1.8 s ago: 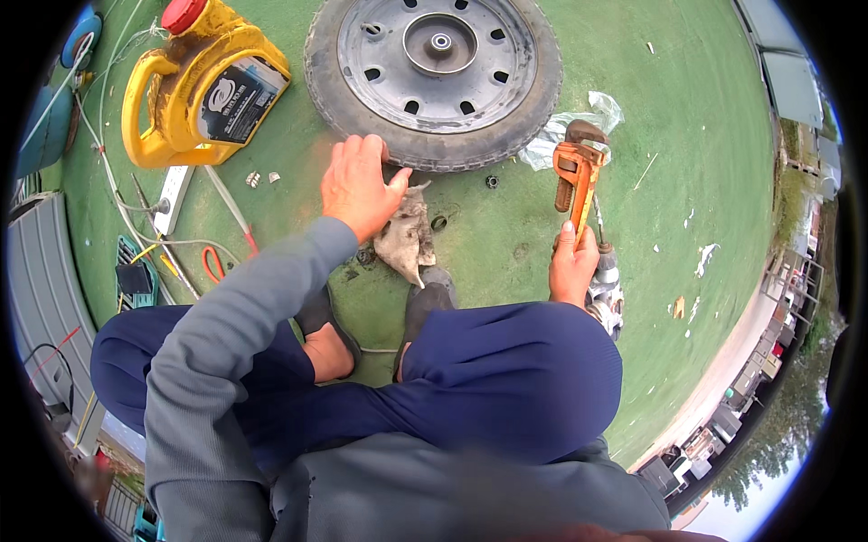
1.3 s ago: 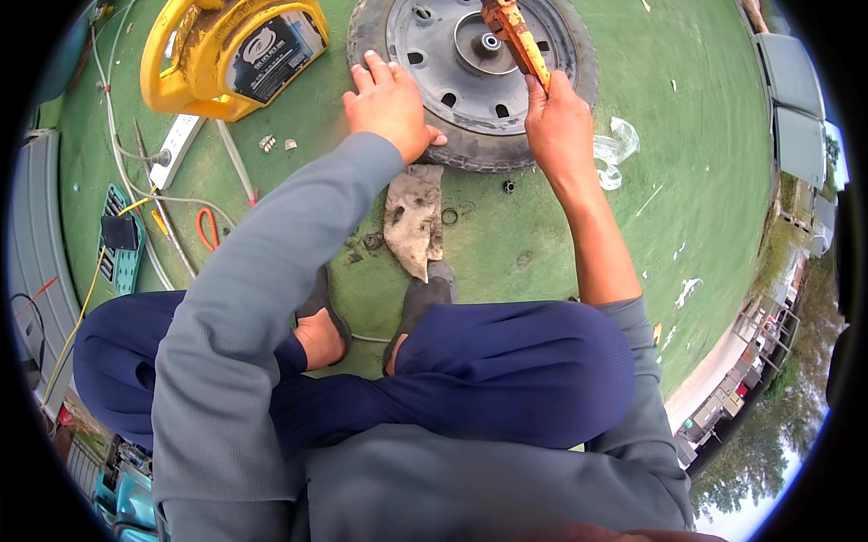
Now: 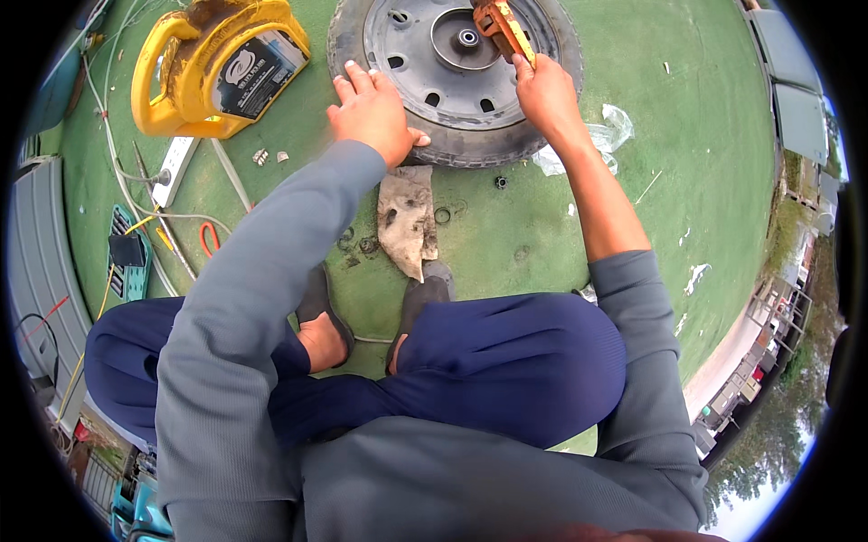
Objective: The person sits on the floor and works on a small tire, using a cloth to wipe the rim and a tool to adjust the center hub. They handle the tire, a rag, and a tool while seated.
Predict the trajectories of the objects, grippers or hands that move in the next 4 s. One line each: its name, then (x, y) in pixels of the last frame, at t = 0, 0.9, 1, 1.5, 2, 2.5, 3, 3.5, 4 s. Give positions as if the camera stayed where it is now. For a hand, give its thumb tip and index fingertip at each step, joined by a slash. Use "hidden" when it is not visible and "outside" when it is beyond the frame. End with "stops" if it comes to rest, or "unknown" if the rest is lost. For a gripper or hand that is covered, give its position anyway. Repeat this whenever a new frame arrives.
orange pipe wrench: (505, 28) (524, 39) (559, 58) (589, 174) (561, 225) (588, 185) stops
yellow and black screwdriver: hidden hidden hidden (528, 155) (528, 155) (529, 151) (583, 232) (534, 14) outside
left hand: (420, 135)/(370, 71) (420, 137)/(371, 70) (417, 136)/(370, 69) (403, 127)/(366, 62) (257, 223)/(274, 188) (382, 52)/(360, 5) (376, 53)/(336, 19) stops
right hand: (517, 56)/(529, 72) (530, 71)/(540, 91) (561, 96)/(568, 108) (587, 210)/(598, 205) (537, 286)/(543, 279) (514, 152)/(542, 139) (616, 253)/(609, 239) (555, 52)/(567, 46) (512, 31)/(537, 35)

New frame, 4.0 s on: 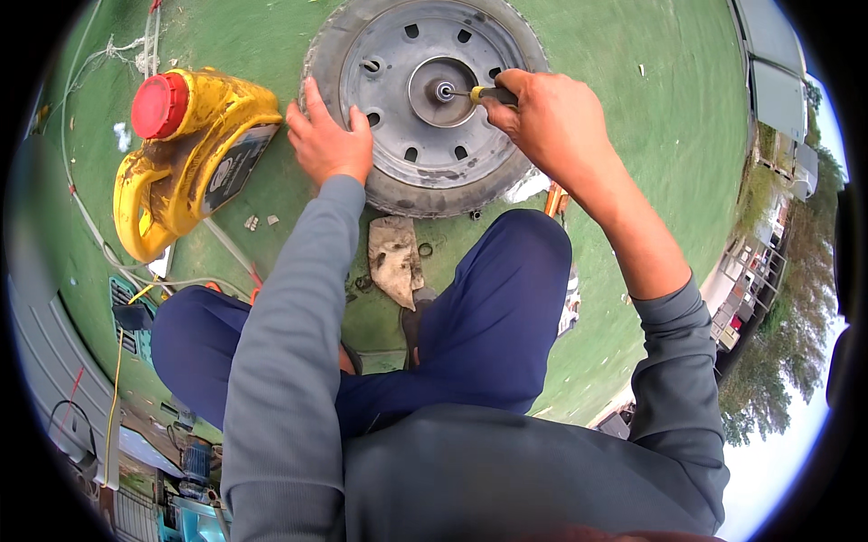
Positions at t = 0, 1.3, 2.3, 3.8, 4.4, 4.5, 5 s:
yellow and black screwdriver: (483, 93) (519, 109) (489, 83) (597, 167) (518, 215) stops
left hand: (354, 109)/(309, 78) (344, 112)/(296, 81) (351, 114)/(304, 81) (353, 109)/(307, 79) (352, 106)/(302, 76) (352, 105)/(302, 76) (347, 96)/(288, 85)
right hand: (494, 107)/(518, 105) (512, 125)/(526, 114) (486, 91)/(496, 78) (591, 179)/(604, 171) (513, 234)/(525, 226) (515, 233)/(526, 226) (621, 169)/(609, 158)

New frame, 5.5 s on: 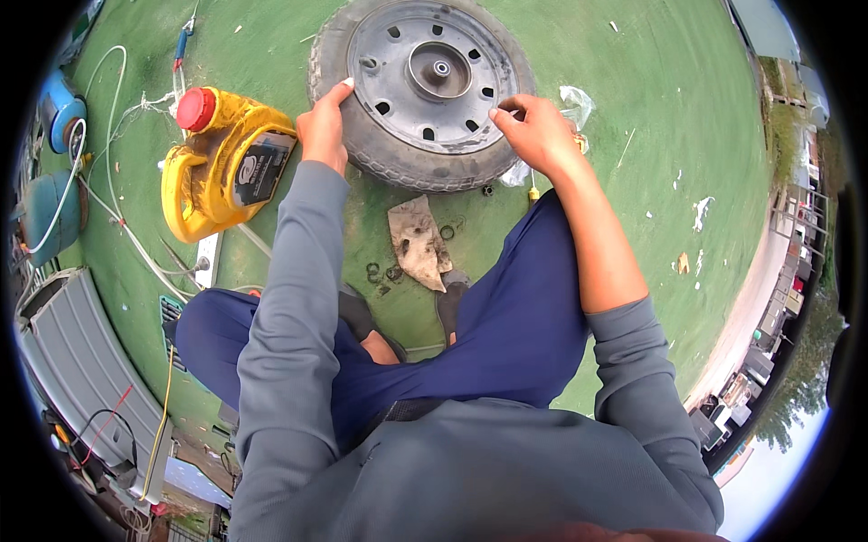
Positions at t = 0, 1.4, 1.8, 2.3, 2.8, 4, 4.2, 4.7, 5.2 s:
small wheel with black tire and gray rim: (431, 84) (498, 130) (512, 132) (516, 130) (534, 119) (502, 140) (488, 168) (375, 394) (379, 368)
left hand: (353, 80)/(344, 92) (517, 280)/(503, 159) (516, 286)/(528, 175) (519, 284)/(535, 173) (585, 292)/(595, 193) outside/(411, 539) outside (454, 523)/(446, 518) (327, 409)/(315, 405)
right hand: (495, 113)/(503, 111) (592, 35)/(568, 15) (624, 47)/(593, 23) (623, 38)/(596, 15) (583, 39)/(596, 39) (502, 143)/(556, 56) (474, 189)/(540, 58) (366, 480)/(354, 378) (353, 434)/(353, 363)

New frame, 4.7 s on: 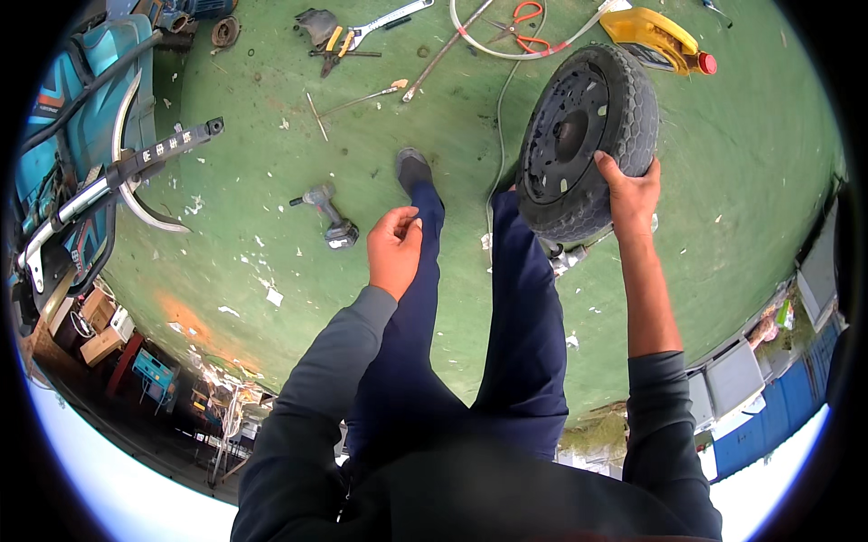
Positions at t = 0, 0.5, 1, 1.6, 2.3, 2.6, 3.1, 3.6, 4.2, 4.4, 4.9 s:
small wheel with black tire and gray rim: (586, 140) (531, 120) (535, 131) (539, 134) (536, 134) (537, 133) (536, 135) stops
small metal spacer ring: hidden hidden (430, 39) (525, 106) (528, 110) (529, 110) (511, 89) (515, 97) (521, 101) stops
left hand: (419, 218)/(417, 208) (418, 69)/(413, 57) (435, 49)/(435, 40) (521, 113)/(529, 101) (527, 117)/(533, 105) (526, 118)/(533, 104) (508, 97)/(514, 83) (509, 104)/(519, 91) (518, 113)/(524, 97) stops
right hand: (603, 152)/(637, 147) (590, 134)/(602, 129) (618, 150)/(608, 145) (609, 146)/(598, 144) (616, 154)/(606, 151) (616, 155)/(609, 153) (613, 148)/(605, 147) (608, 144)/(596, 141) stops

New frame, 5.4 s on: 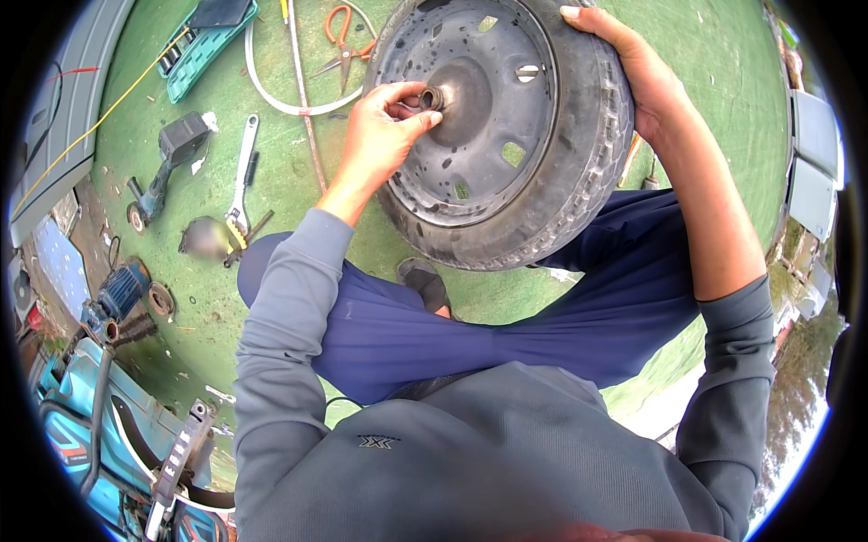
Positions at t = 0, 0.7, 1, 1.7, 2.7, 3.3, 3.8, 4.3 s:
small wheel with black tire and gray rim: (494, 115) (494, 117) (494, 117) (490, 116) (483, 104) (479, 100) (478, 104) (426, 87)
small metal spacer ring: (429, 99) (405, 99) (401, 100) (427, 102) hidden (306, 180) (306, 180) hidden
left hand: (438, 119)/(426, 89) (410, 111)/(400, 82) (406, 113)/(400, 83) (442, 116)/(424, 86) (384, 148)/(379, 127) (409, 143)/(389, 128) (411, 149)/(409, 160) (355, 149)/(342, 163)
right hand: (569, 11)/(548, 28) (568, 13)/(543, 22) (571, 12)/(554, 23) (564, 5)/(548, 15) (584, 5)/(568, 23) (580, 2)/(566, 19) outside/(551, 13) outside

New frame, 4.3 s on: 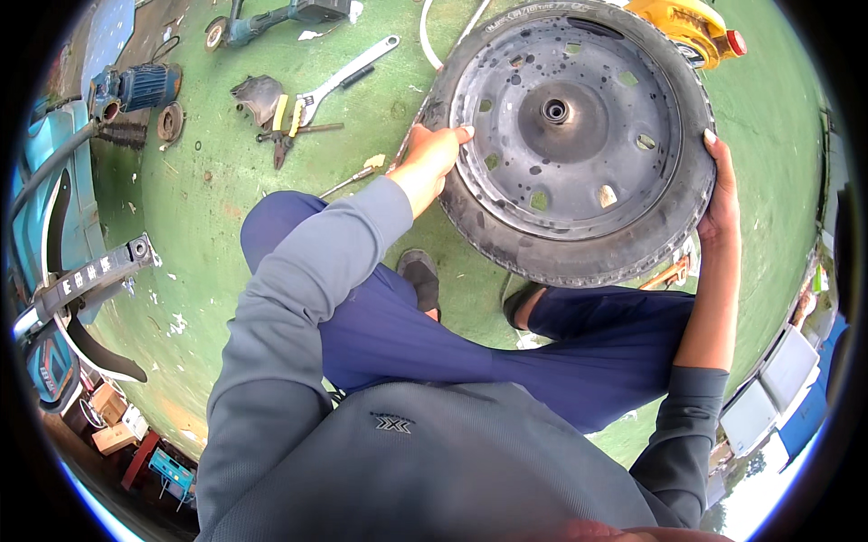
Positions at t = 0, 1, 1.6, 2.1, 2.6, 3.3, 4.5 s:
small wheel with black tire and gray rim: (567, 133) (468, 112) (469, 110) (466, 113) (467, 113) (467, 114) (473, 109)
left hand: (465, 132)/(439, 133) (388, 106)/(337, 86) (506, 219)/(492, 193) (509, 216)/(496, 196) (500, 220)/(488, 203) (502, 222)/(490, 204) (485, 237)/(496, 200)
right hand: (704, 133)/(676, 130) (492, 245)/(496, 226) (509, 245)/(512, 222) (507, 230)/(505, 214) (497, 226)/(493, 213) (499, 225)/(496, 212) (500, 241)/(499, 219)

